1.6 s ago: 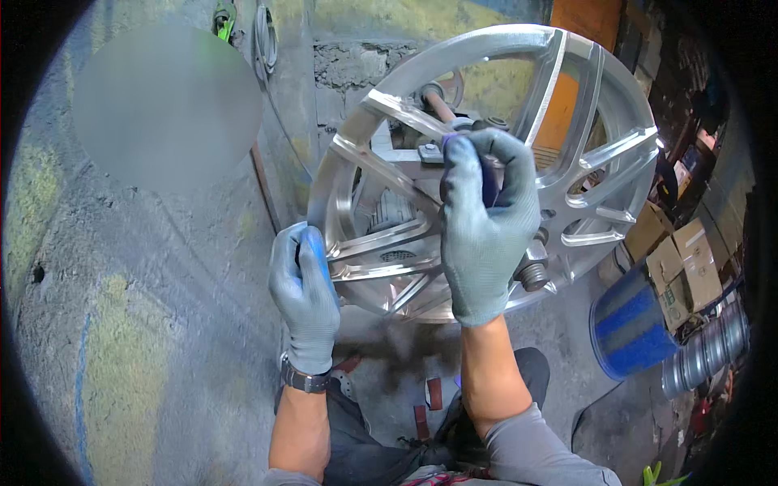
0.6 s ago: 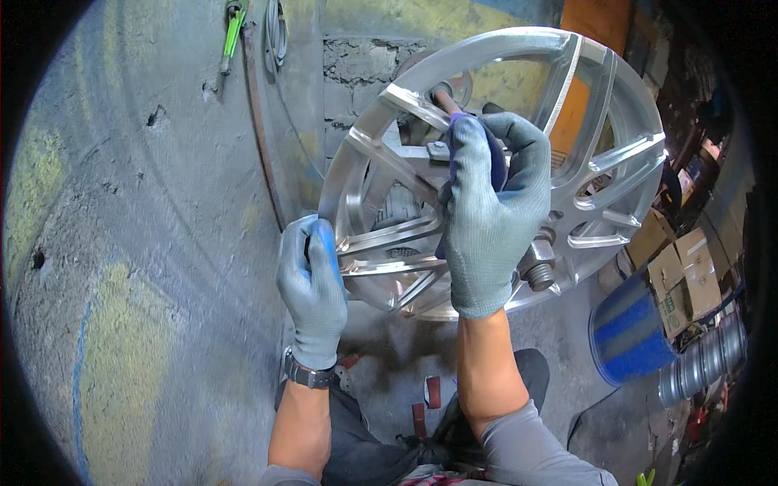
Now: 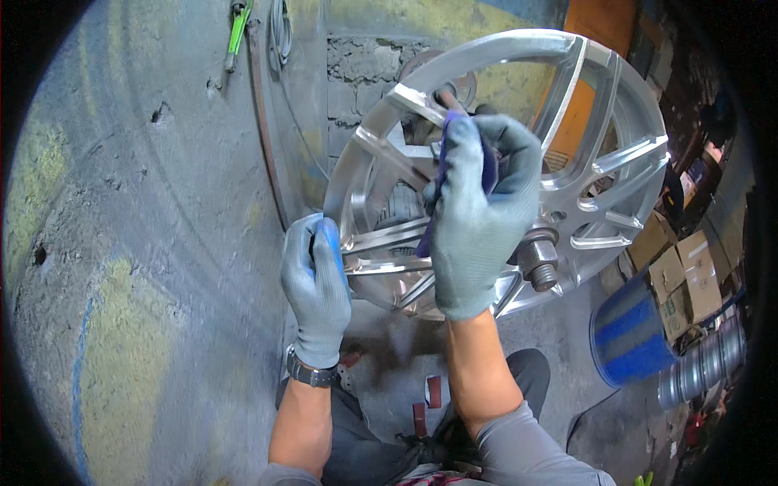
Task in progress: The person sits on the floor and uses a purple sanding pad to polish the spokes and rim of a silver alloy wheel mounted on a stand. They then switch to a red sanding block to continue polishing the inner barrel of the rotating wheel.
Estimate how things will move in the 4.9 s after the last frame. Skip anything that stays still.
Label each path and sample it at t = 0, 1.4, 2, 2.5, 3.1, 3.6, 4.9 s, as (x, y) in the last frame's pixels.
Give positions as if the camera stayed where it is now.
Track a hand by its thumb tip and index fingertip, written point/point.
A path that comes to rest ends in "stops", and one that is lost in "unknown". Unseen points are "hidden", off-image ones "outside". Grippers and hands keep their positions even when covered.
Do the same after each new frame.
purple sanding pad: (486, 168) (435, 158) (466, 165) (432, 161) (424, 175) (430, 160) (426, 170)
right hand: (457, 130)/(463, 135) (444, 116)/(452, 119) (442, 115)/(453, 118) (442, 111)/(450, 115) (432, 118)/(442, 125) (438, 109)/(448, 121) (434, 111)/(444, 118)

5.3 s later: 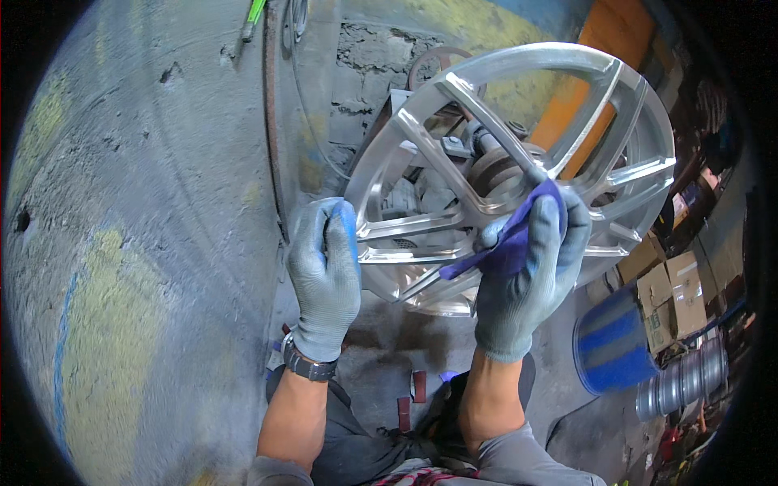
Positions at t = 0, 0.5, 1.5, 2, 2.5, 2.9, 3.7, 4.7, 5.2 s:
silver alloy wheel: (513, 185) (510, 185) (513, 181) (513, 181) (506, 179) (507, 180) (507, 182) (502, 180) (497, 178)
purple sanding pad: (513, 237) (426, 334) (451, 348) (461, 350) (460, 355) (570, 315) (623, 226) (620, 161) (622, 138)
left hand: (339, 214)/(348, 211) (327, 221)/(337, 216) (455, 318)/(457, 305) (399, 276)/(402, 261) (304, 216)/(292, 182) (328, 216)/(309, 181) (328, 222)/(313, 188) (325, 214)/(307, 187) (311, 210)/(299, 188)
right hand: (549, 201)/(548, 185) (439, 316)/(436, 304) (466, 325)/(453, 315) (459, 348)/(445, 335) (460, 347)/(447, 337) (569, 309)/(580, 280) (609, 219)/(627, 194) (595, 160)/(620, 132) (595, 159)/(616, 126)

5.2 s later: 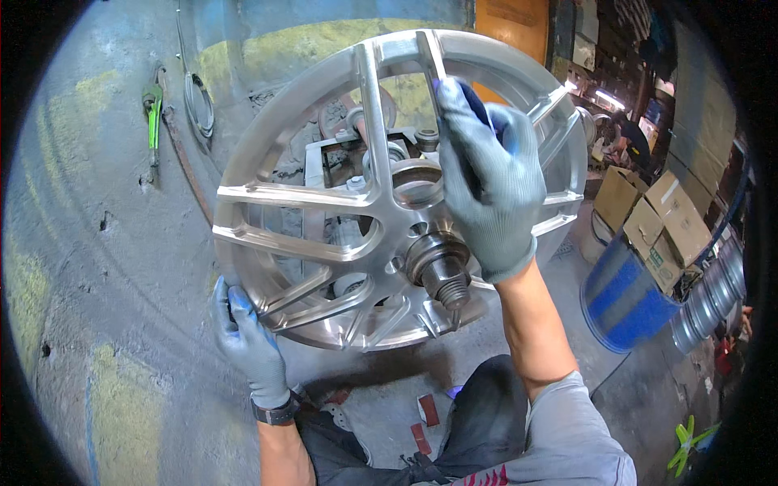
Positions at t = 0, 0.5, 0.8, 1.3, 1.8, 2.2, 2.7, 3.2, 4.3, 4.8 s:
purple sanding pad: (472, 107) (469, 112) (469, 109) (478, 130) (472, 119) (470, 124) (469, 124) (459, 102) (464, 111) (473, 128)
right hand: (453, 147)/(450, 100) (454, 150)/(448, 101) (446, 146)/(444, 100) (450, 152)/(452, 104) (447, 143)/(444, 95) (449, 155)/(445, 105) (450, 163)/(441, 105) (448, 152)/(434, 96) (453, 148)/(442, 105) (446, 155)/(442, 105)

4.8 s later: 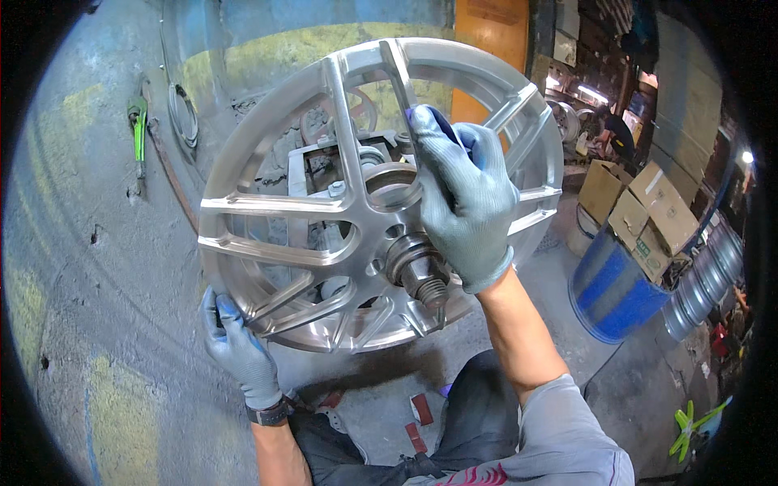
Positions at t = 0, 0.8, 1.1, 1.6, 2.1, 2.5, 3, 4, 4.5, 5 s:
purple sanding pad: (442, 129) (437, 122) (440, 127) (428, 101) (434, 116) (424, 99) (426, 111) (434, 118) (422, 97) (437, 132)
right hand: (418, 156)/(410, 108) (412, 153)/(403, 101) (414, 158)/(407, 106) (406, 146)/(400, 92) (417, 153)/(405, 104) (410, 146)/(399, 90) (410, 153)/(398, 96) (414, 147)/(402, 101) (410, 146)/(395, 92) (417, 158)/(404, 106)

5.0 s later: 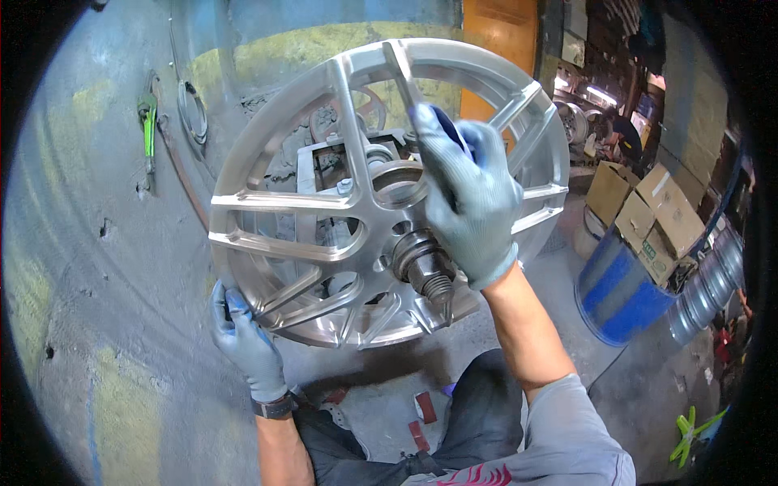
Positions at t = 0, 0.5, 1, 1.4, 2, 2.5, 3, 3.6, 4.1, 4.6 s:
silver alloy wheel: (393, 200) (394, 201) (393, 203) (394, 200) (387, 201) (365, 199) stops
purple sanding pad: (447, 130) (445, 130) (427, 98) (428, 105) (502, 322) (478, 340) stops
left hand: (230, 294)/(225, 278) (229, 296)/(226, 279) (228, 296)/(225, 279) (228, 295)/(226, 279) (227, 304)/(221, 291) (241, 320)/(244, 312) (182, 292)/(195, 273) (186, 272)/(181, 245) (204, 300)/(197, 277) (222, 314)/(223, 298)
right hand: (427, 155)/(415, 104) (425, 160)/(413, 107) (413, 145)/(401, 94) (414, 151)/(400, 98) (513, 282)/(517, 262) (493, 301)/(498, 282) stops

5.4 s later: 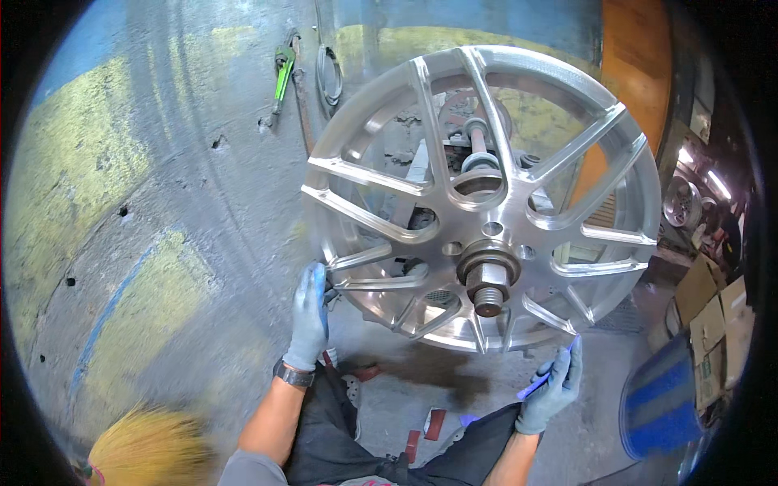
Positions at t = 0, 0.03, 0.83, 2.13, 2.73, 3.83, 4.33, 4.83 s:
purple sanding pad: (539, 382) (538, 382) (542, 382) (568, 325) (582, 174) (581, 154) (581, 176) (579, 138)
left hand: (315, 270)/(327, 266) (315, 270)/(328, 266) (300, 234)/(307, 218) (300, 231)/(307, 210) (300, 261)/(308, 239) (313, 265)/(319, 253) stops
right hand: (567, 353)/(577, 337) (568, 352)/(577, 337) (570, 352)/(579, 337) (557, 324)/(573, 302) (553, 192)/(569, 150) (552, 178)/(562, 141) (552, 183)/(565, 143) (550, 164)/(560, 120)

